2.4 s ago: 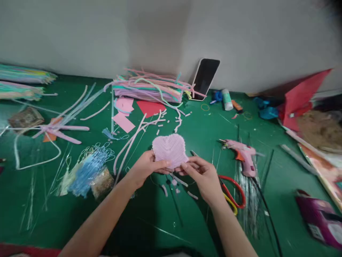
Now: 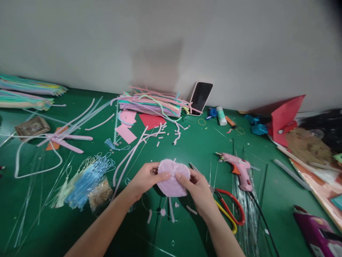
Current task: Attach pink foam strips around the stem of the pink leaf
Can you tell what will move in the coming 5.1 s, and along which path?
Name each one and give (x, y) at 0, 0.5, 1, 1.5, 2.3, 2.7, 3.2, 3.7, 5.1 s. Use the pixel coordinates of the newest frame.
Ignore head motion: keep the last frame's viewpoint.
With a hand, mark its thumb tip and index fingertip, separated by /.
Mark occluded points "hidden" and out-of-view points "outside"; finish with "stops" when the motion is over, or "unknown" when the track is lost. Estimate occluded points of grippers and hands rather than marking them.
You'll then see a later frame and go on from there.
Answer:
pink pipe-cleaner leaf with stem: (173, 178) (170, 180) (170, 182) (170, 181) (166, 164) (177, 154) (180, 155) (182, 153) (168, 158)
left hand: (173, 176)/(173, 169) (172, 178)/(172, 174) (172, 180)/(171, 176) (171, 174)/(170, 174) (158, 155)/(164, 162) (152, 157)/(173, 166) (160, 159)/(158, 155) (176, 191)/(171, 193) (167, 162)/(166, 160)
right hand: (175, 175)/(173, 171) (171, 176)/(168, 173) (171, 178)/(169, 179) (171, 175)/(168, 175) (181, 168)/(182, 162) (203, 168)/(184, 158) (198, 164)/(194, 163) (200, 163)/(193, 160) (188, 175)/(191, 172)

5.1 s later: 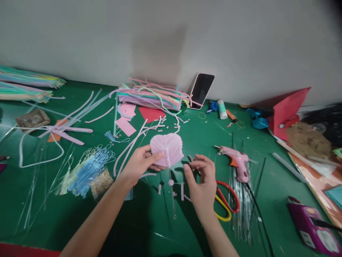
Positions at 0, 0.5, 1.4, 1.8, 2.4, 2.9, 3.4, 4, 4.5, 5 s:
pink pipe-cleaner leaf with stem: (167, 150) (166, 150) (166, 153) (174, 164) (165, 159) stops
left hand: (166, 154)/(165, 153) (165, 154)/(163, 153) (162, 151)/(164, 153) (171, 166)/(172, 163) (165, 156)/(166, 154) stops
right hand: (186, 166)/(189, 164) (178, 165)/(176, 169) (209, 162)/(203, 175) (177, 164)/(174, 160) (190, 159)/(186, 161) (182, 162)/(181, 164) (177, 167)/(175, 169) (178, 166)/(175, 167) (180, 165)/(178, 169) (178, 166)/(178, 169)

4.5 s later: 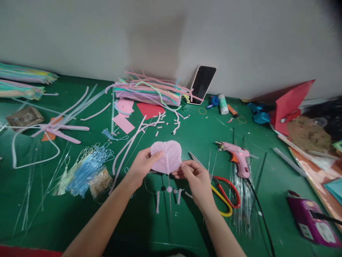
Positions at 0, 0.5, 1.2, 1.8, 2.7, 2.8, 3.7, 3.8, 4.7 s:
pink pipe-cleaner leaf with stem: (166, 157) (167, 157) (166, 157) (166, 157) (168, 159) (169, 160) (177, 160) (177, 160) (170, 154)
left hand: (166, 151)/(166, 151) (166, 152)/(166, 153) (165, 152)/(165, 151) (165, 152)/(166, 153) (167, 154)/(168, 152) (168, 155)/(169, 153) (168, 155)/(164, 160) (168, 156)/(164, 160) (162, 151)/(155, 159)
right hand: (180, 162)/(178, 166) (178, 163)/(178, 166) (180, 164)/(176, 165) (179, 163)/(178, 167) (184, 159)/(182, 160) (186, 157)/(182, 161) (193, 156)/(190, 165) (193, 157)/(191, 166) (190, 157)/(188, 153)

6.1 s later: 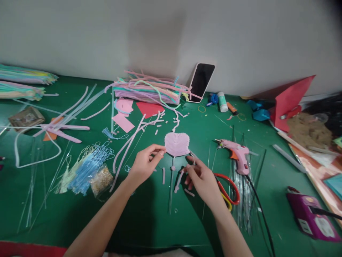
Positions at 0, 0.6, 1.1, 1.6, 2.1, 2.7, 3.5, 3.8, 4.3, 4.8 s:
pink pipe-cleaner leaf with stem: (177, 144) (177, 144) (177, 144) (176, 143) (170, 145) (170, 145) (177, 149) (182, 154) (183, 153) (184, 152)
red and yellow handled scissors: (223, 186) (223, 186) (209, 175) (216, 182) stops
left hand: (164, 152)/(166, 151) (145, 148)/(145, 150) (130, 146)/(132, 145) (166, 148)/(165, 143) (170, 144)/(169, 141) (168, 142)/(168, 141) (166, 152)/(165, 151) (171, 157)/(170, 155) (170, 156)/(169, 152) (168, 156)/(166, 160)
right hand: (186, 163)/(187, 157) (192, 162)/(191, 163) (196, 160)/(197, 156) (185, 153)/(187, 153) (182, 156)/(183, 156) (182, 158)/(183, 159) (184, 156)/(184, 159) (180, 156)/(179, 160) (181, 155)/(180, 158) (183, 154)/(181, 153)

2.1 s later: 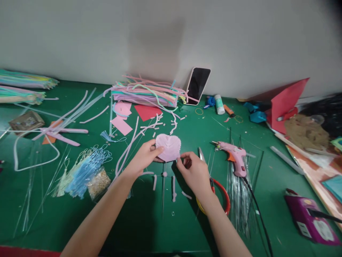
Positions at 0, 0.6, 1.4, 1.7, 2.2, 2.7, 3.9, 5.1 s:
pink pipe-cleaner leaf with stem: (168, 148) (168, 147) (174, 151) (179, 157) (180, 156) (181, 154) (185, 150) (183, 155)
left hand: (167, 147)/(167, 144) (165, 145)/(166, 144) (163, 155)/(162, 154) (167, 160)/(167, 158) (166, 159)/(166, 154) (165, 159)/(163, 162) (171, 154)/(171, 154) (171, 162)/(168, 154)
right hand: (179, 158)/(181, 159) (179, 161)/(180, 162) (181, 159)/(181, 162) (177, 159)/(176, 163) (178, 157)/(177, 161) (180, 157)/(178, 156) (187, 155)/(184, 152) (225, 155)/(245, 159)

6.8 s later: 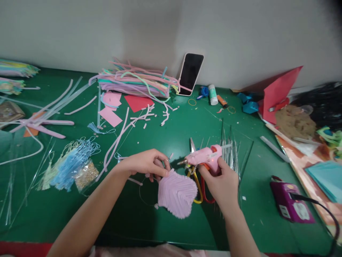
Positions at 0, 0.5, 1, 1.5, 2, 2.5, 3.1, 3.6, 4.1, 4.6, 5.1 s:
pink pipe-cleaner leaf with stem: (177, 193) (176, 189) (174, 188) (174, 185) (175, 193) (174, 193) (174, 193) (173, 192) (173, 193) (173, 192) (180, 186)
pink hot glue gun: (206, 156) (196, 163) (194, 161) (195, 160) (215, 156) (203, 161) (201, 162) (201, 162) (200, 162) (200, 161) (207, 148)
left hand: (170, 176)/(168, 175) (177, 173)/(175, 173) (171, 169)/(170, 168) (169, 169)/(168, 168) (171, 173)/(168, 173) (171, 174)/(168, 173) (171, 174)/(168, 173) (171, 174)/(168, 174) (171, 175)/(168, 174) (170, 174)/(168, 174) (175, 171)/(172, 170)
right hand: (200, 164)/(210, 172) (180, 177)/(185, 173) (178, 173)/(187, 172) (179, 172)/(187, 171) (207, 164)/(218, 165) (203, 168)/(217, 177) (202, 169)/(215, 177) (202, 169)/(216, 178) (202, 169)/(215, 178) (201, 169)/(215, 177) (206, 155)/(217, 149)

